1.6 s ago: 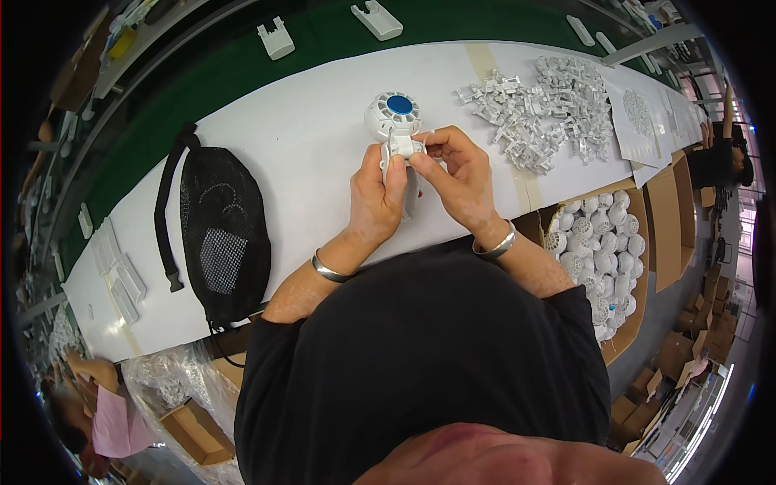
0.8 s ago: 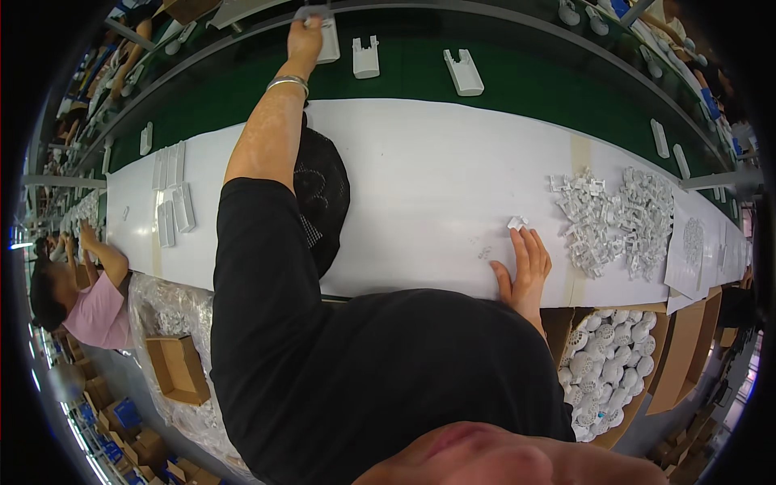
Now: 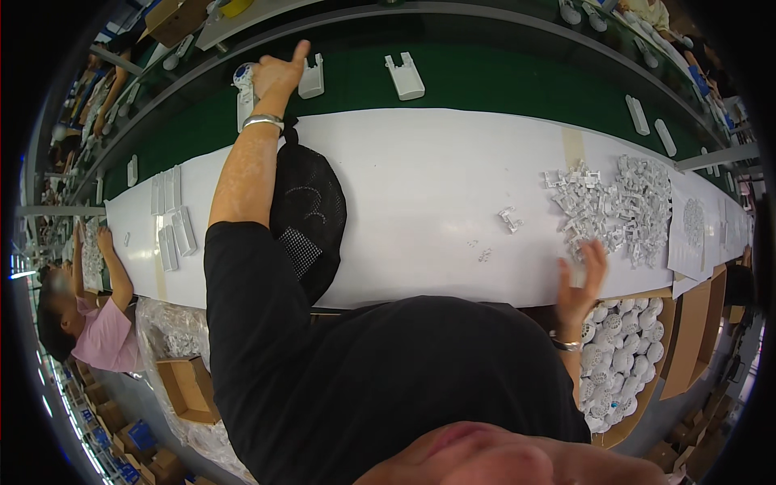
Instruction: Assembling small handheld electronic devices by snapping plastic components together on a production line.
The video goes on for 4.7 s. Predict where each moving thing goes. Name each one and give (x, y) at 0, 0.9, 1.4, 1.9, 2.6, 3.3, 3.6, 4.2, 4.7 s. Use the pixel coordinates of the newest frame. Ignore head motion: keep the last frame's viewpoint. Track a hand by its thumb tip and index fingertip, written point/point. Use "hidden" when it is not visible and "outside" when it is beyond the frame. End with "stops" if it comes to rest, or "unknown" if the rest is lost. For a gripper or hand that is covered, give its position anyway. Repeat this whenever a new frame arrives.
white plastic handle shell: (405, 78) (469, 76) (493, 226) (484, 228) (492, 257) (480, 244) (469, 230) (471, 222) (489, 242)
round white fan head with blue center: hidden (620, 356) (648, 301) (584, 249) (554, 224) (518, 188) (493, 167) (480, 161) (506, 179)
left hand: (304, 46)/(269, 64) (505, 102)/(459, 80) (524, 243)/(509, 229) (510, 249)/(502, 228) (515, 264)/(517, 245) (513, 226)/(509, 229) (497, 204)/(494, 205) (495, 223)/(487, 194) (510, 248)/(506, 210)
right hand: (571, 265)/(588, 248) (611, 351)/(624, 346) (633, 297)/(630, 253) (590, 249)/(575, 206) (555, 217)/(539, 206) (538, 220)/(541, 201) (528, 211)/(532, 196) (525, 239)/(521, 228) (517, 241)/(516, 231)

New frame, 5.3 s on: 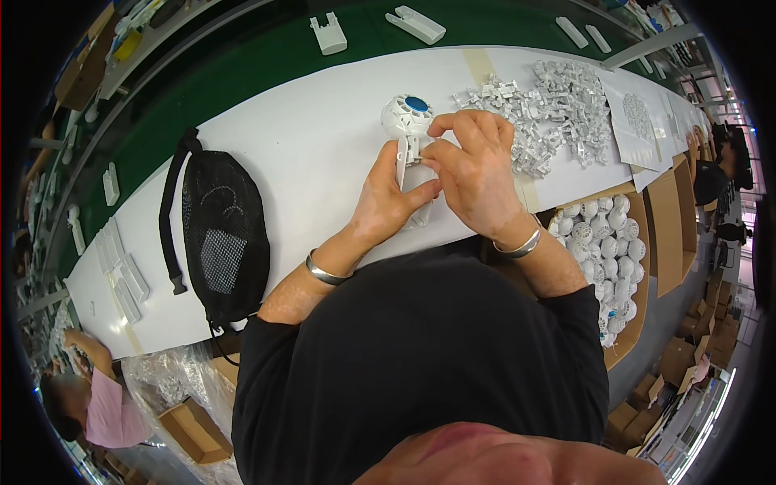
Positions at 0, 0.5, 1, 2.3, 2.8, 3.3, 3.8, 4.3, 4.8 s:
white plastic handle shell: (413, 184) (406, 184) (400, 137) (150, 136) stops
round white fan head with blue center: (407, 118) (403, 114) (392, 78) (141, 108) stops
small white plastic clip: (415, 152) (415, 149) (421, 109) hidden hidden hidden hidden hidden hidden
white plastic handle shell: (329, 34) (329, 34) (329, 34) (215, 89) (353, 52) (462, 169) (485, 183) (474, 186) (476, 181)
round white fan head with blue center: hidden hidden hidden (583, 245) (587, 156) (522, 134) (509, 137) (493, 141) (538, 114)
left hand: (436, 191)/(422, 156) (427, 174)/(418, 151) (420, 119)/(408, 115) (230, 74)/(203, 91) (356, 66)/(323, 58) (463, 201)/(447, 158) (480, 198)/(478, 170) (482, 184)/(478, 169) (480, 177)/(476, 174)
right hand: (436, 164)/(431, 159) (442, 160)/(437, 145) (429, 130)/(423, 103) (580, 251)/(596, 244) (621, 168)/(590, 133) (549, 119)/(507, 113) (518, 120)/(503, 138) (502, 122)/(487, 141) (567, 102)/(533, 92)

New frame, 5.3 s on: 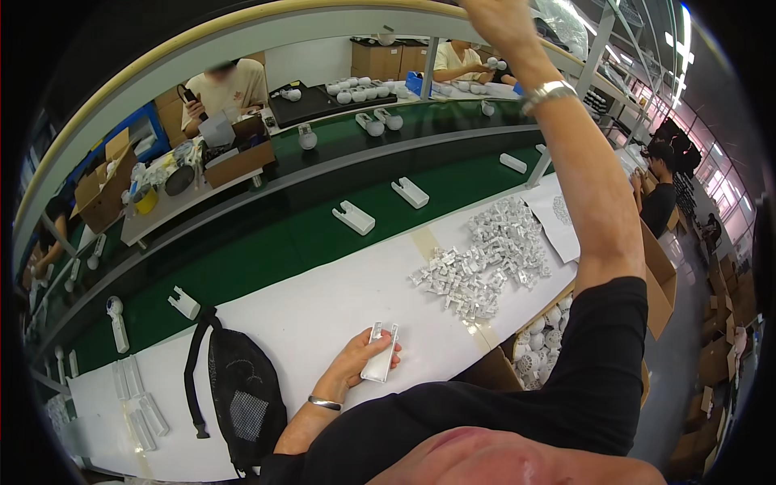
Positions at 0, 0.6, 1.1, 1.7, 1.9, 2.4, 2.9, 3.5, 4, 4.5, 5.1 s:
white plastic handle shell: (380, 353) (368, 357) (373, 353) (392, 343) (407, 337) (410, 339) (406, 345) (376, 338) (352, 332) (371, 340) (378, 348)
round white fan head with blue center: hidden hidden hidden (519, 335) (519, 335) (525, 331) (481, 276) (397, 304) (423, 307) (382, 278) (381, 293)
left hand: (389, 340)/(390, 338) (376, 344)/(379, 342) (380, 340)/(382, 337) (403, 329)/(402, 326) (418, 325)/(417, 322) (420, 326)/(418, 323) (416, 332)/(416, 329) unknown

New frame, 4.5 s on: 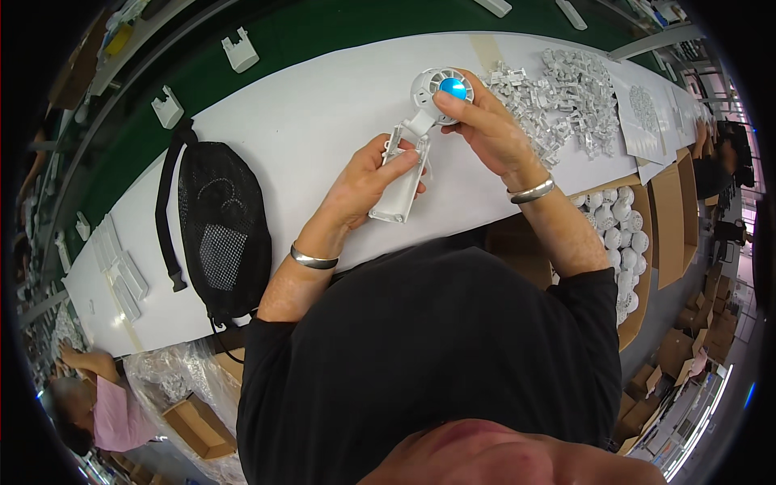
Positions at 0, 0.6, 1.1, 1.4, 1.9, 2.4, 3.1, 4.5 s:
white plastic handle shell: (399, 176) (408, 189) (405, 182) (409, 184) (407, 200) (404, 194) (387, 176) (407, 177)
round white fan head with blue center: (443, 95) (434, 115) (419, 117) (423, 119) (425, 129) (425, 127) (398, 110) (407, 110)
small white plastic clip: hidden hidden hidden hidden hidden hidden (515, 87) (405, 145)
left hand: (414, 153)/(413, 152) (426, 162)/(426, 163) (421, 152)/(423, 150) (429, 157)/(427, 150) (433, 183)/(429, 167) (413, 152)/(416, 161) (398, 142)/(402, 141) (430, 182)/(413, 148)
right hand: (443, 99)/(433, 82) (432, 127)/(421, 104) (446, 172)/(436, 160) (459, 136)/(454, 129) (418, 166)/(409, 164) (437, 108)/(434, 106) (522, 92)/(521, 85) (429, 155)/(425, 150)

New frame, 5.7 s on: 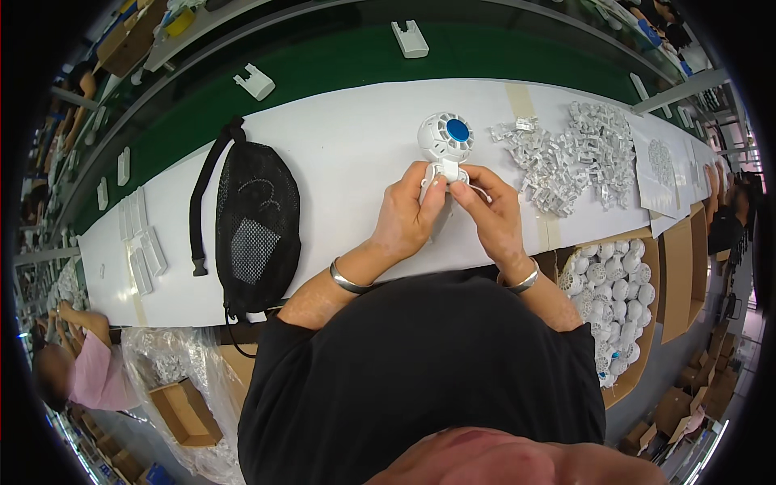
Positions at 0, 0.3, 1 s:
white plastic handle shell: (440, 201) (441, 181) (290, 68)
round white fan head with blue center: (446, 137) (444, 120) (291, 37)
small white plastic clip: (445, 179) (445, 153) hidden
left hand: (444, 188)/(443, 182) (446, 158)/(442, 157) (285, 44)/(285, 55)
right hand: (458, 195)/(451, 179) (455, 168)/(450, 150) (614, 299)/(626, 299)

